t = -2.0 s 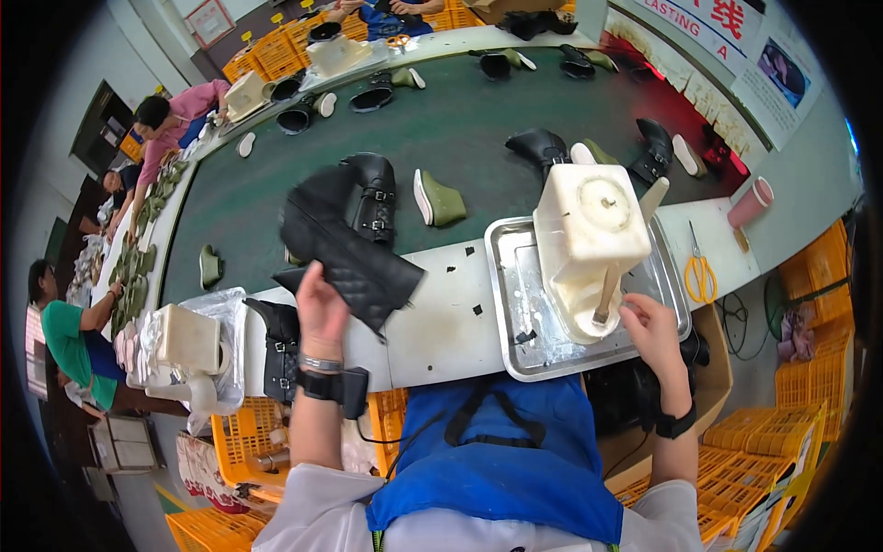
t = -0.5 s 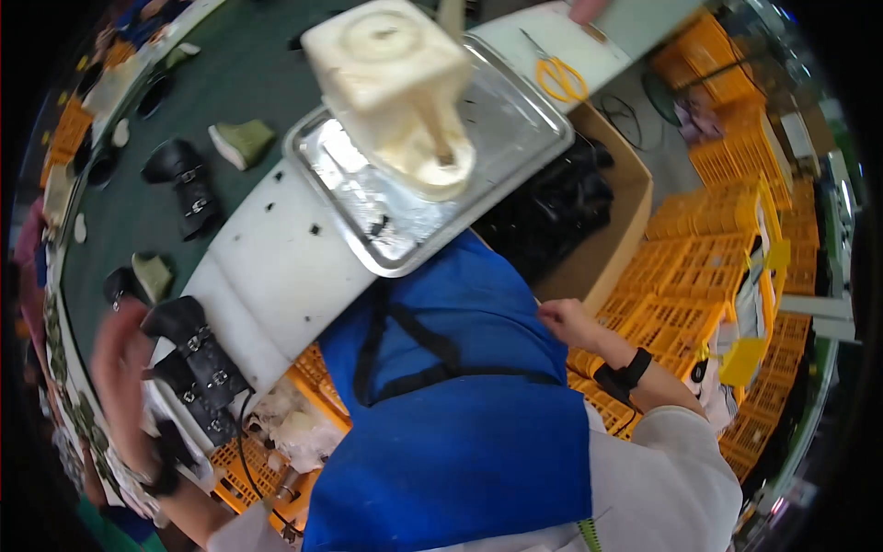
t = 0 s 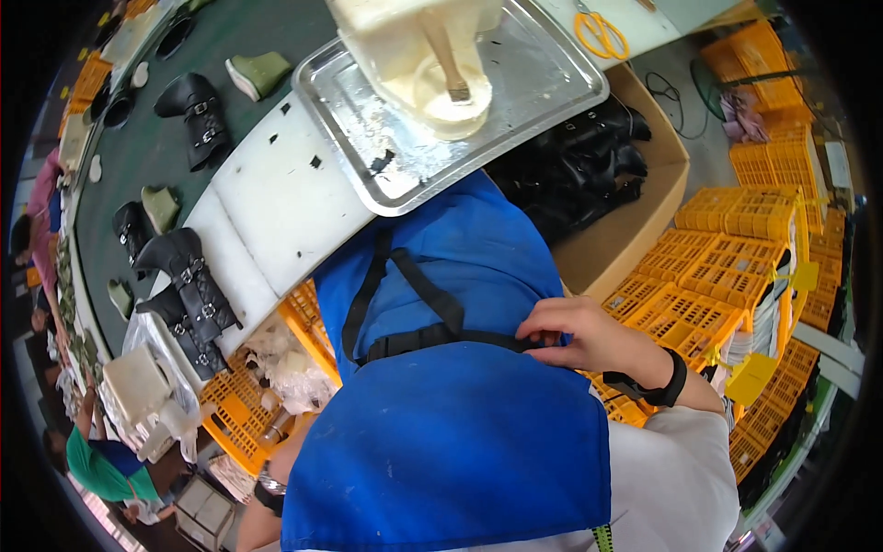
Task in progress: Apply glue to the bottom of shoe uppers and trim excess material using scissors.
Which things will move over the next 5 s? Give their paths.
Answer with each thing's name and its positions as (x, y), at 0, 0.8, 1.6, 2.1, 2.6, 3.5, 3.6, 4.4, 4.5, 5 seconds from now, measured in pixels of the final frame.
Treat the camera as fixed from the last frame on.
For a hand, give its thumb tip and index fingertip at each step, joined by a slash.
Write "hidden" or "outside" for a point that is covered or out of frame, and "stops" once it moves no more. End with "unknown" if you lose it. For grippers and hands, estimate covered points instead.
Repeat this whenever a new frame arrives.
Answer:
yellow-handled scissors: (596, 28) (596, 28) (596, 28) (596, 28) (596, 28) (596, 28) (574, 23) (625, 281) (615, 286) (589, 281)
black buckled boot upper: hidden hidden hidden (589, 160) (623, 210) (428, 218) (431, 231) (498, 215) (495, 217) (482, 218)
right hand: (529, 359)/(526, 339) (563, 361)/(567, 359) (559, 192)/(560, 188) (573, 186)/(568, 184) (660, 259)/(660, 256) (612, 55)/(605, 39) (588, 44)/(587, 21) (596, 292)/(607, 243) (586, 301)/(595, 252) (566, 302)/(573, 257)

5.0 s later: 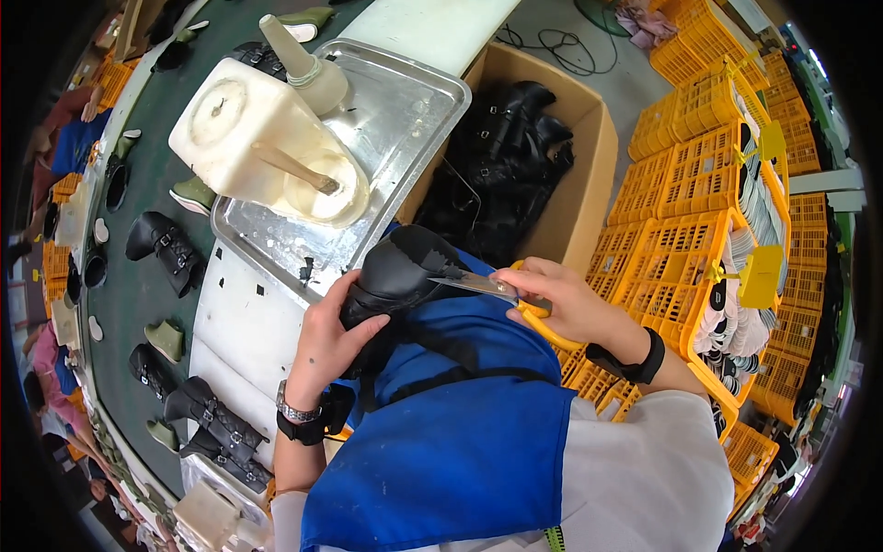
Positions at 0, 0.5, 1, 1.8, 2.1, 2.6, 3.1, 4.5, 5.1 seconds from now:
yellow-handled scissors: (513, 297) (524, 310) (522, 305) (513, 95) (453, 37) (441, 35) stops
black buckled boot upper: (397, 284) (403, 282) (407, 279) (266, 312) (190, 367) (221, 347) (225, 364) stops
black buckled boot upper: hidden hidden hidden hidden hidden hidden hidden (477, 242) (375, 289)
left hand: (385, 320)/(360, 273) (384, 321)/(365, 275) (387, 318)/(367, 271) (267, 367)/(226, 331) (228, 404)/(184, 401) (269, 378)/(221, 363) (270, 373)/(237, 348) (432, 302)/(428, 241) (357, 330)/(333, 282)
right hand: (512, 318)/(495, 278) (511, 335)/(505, 299) (512, 331)/(507, 292) (527, 113)/(515, 84) (467, 51)/(463, 25) (532, 149)/(532, 139) (489, 235)/(484, 209) (523, 254)/(510, 267) (450, 56)/(441, 38)

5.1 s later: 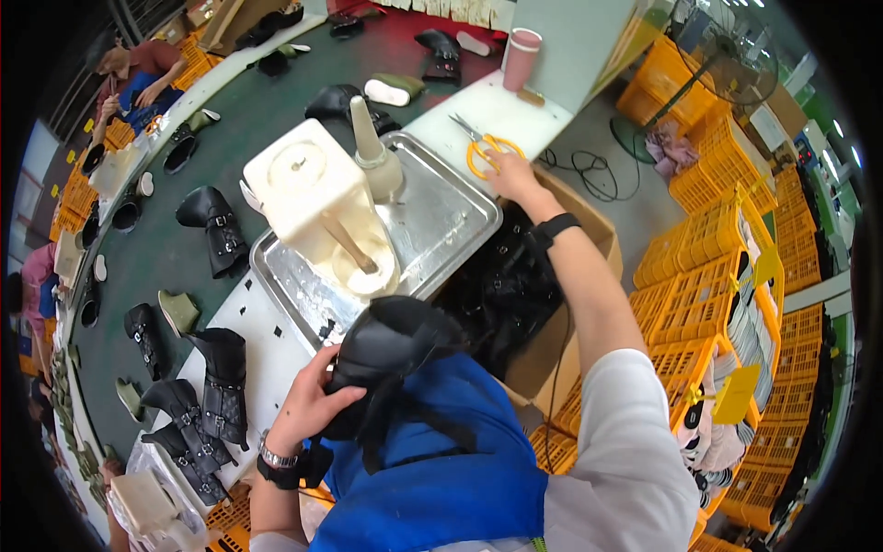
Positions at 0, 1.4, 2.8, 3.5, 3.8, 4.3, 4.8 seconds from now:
yellow-handled scissors: (484, 146) (537, 395) (520, 398) (564, 339) (582, 239) (473, 148) (474, 151)
black buckled boot upper: (386, 362) (414, 360) (417, 366) (414, 360) (303, 360) (204, 402) (196, 405)
left hand: (362, 391)/(352, 346) (390, 389)/(386, 342) (389, 394)/(388, 347) (386, 393)/(384, 347) (284, 413)/(252, 367) (231, 425)/(198, 404) (224, 394)/(200, 370)
right hand: (490, 172)/(486, 153) (525, 416)/(522, 377) (506, 418)/(501, 385) (565, 344)/(565, 328) (578, 247)/(581, 219) (488, 156)/(477, 132) (566, 249)/(562, 244)

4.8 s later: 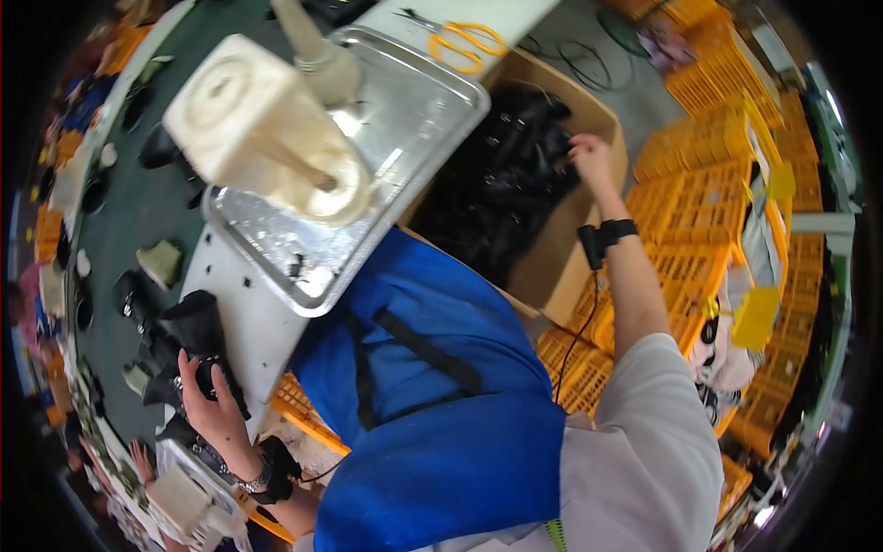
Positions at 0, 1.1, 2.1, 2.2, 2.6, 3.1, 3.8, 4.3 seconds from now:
yellow-handled scissors: (455, 39) (455, 39) (464, 44) (445, 42) (539, 86) (548, 326) (532, 336) (536, 339)
black buckled boot upper: hidden (538, 217) (426, 302) (414, 305) (396, 307) (421, 295) stops
left hand: (212, 371)/(182, 353) (408, 335)/(414, 297) (410, 342)/(388, 289) (401, 346)/(375, 296) (390, 343)/(360, 294) (404, 333)/(385, 282) (401, 341)/(383, 291) (402, 337)/(386, 289)
right hand: (575, 147)/(569, 142) (561, 217)/(561, 222) (486, 56)/(474, 37) (471, 58)/(462, 33) (522, 104)/(529, 72) (539, 343)/(528, 302) (524, 362)/(513, 316) (521, 368)/(512, 327)

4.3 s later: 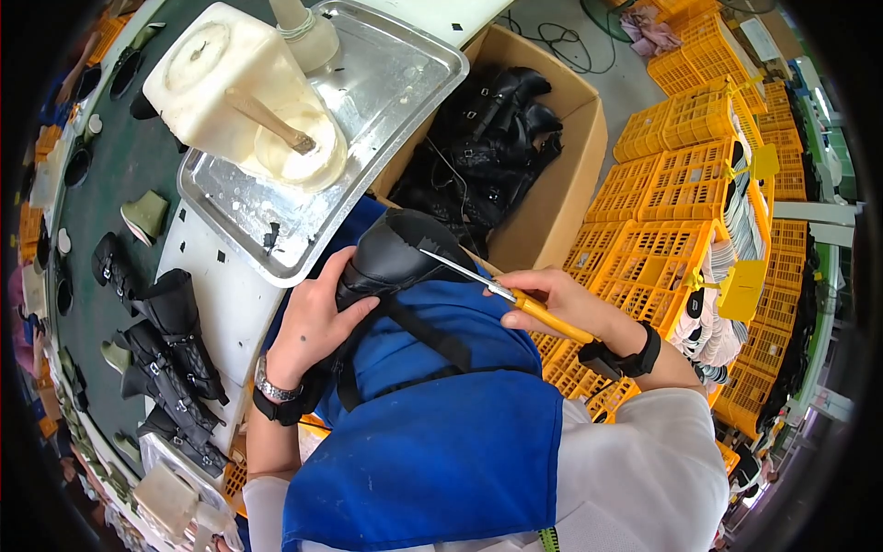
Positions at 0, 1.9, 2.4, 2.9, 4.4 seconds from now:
yellow-handled scissors: (516, 297) (433, 5) stops
black buckled boot upper: (393, 259) (171, 456) (149, 456) (155, 436) (163, 462)
black buckled boot upper: hidden hidden hidden (493, 207) (461, 201)
left hand: (373, 301)/(355, 250) (192, 469)/(167, 477) (170, 459)/(149, 471) (130, 438)/(110, 444) (451, 297)/(439, 209)
right hand: (501, 328)/(490, 286) (490, 18)/(488, 6) (524, 156)/(522, 148) (501, 209)/(501, 208) (473, 282)/(470, 251)

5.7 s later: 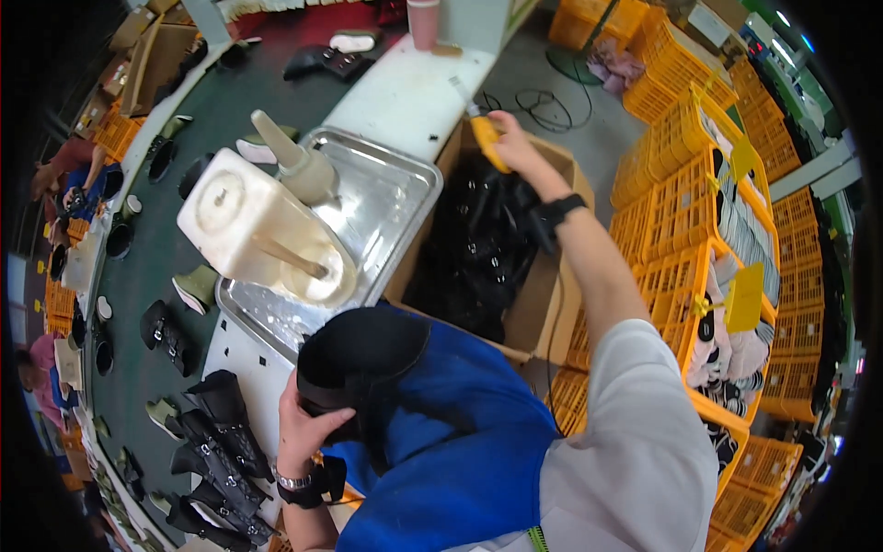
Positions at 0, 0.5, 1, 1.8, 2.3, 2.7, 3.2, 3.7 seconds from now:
yellow-handled scissors: (480, 127) (532, 355) (513, 361) (513, 373) (514, 373) (547, 267) (422, 114) (422, 98)
black buckled boot upper: (359, 366) (405, 347) (405, 349) (416, 350) (419, 353) (413, 347) (351, 380) (357, 371)
left hand: (356, 414)/(325, 359) (394, 379)/(382, 328) (397, 384)/(385, 328) (405, 384)/(392, 327) (408, 384)/(395, 327) (401, 382)/(386, 325) (347, 433)/(313, 383) (326, 426)/(297, 389)
right hand: (478, 150)/(486, 126) (519, 370)/(515, 337) (520, 376)/(502, 349) (513, 388)/(500, 364) (514, 391)/(502, 366) (540, 281)/(540, 257) (419, 125)/(413, 115) (411, 260)/(409, 267)

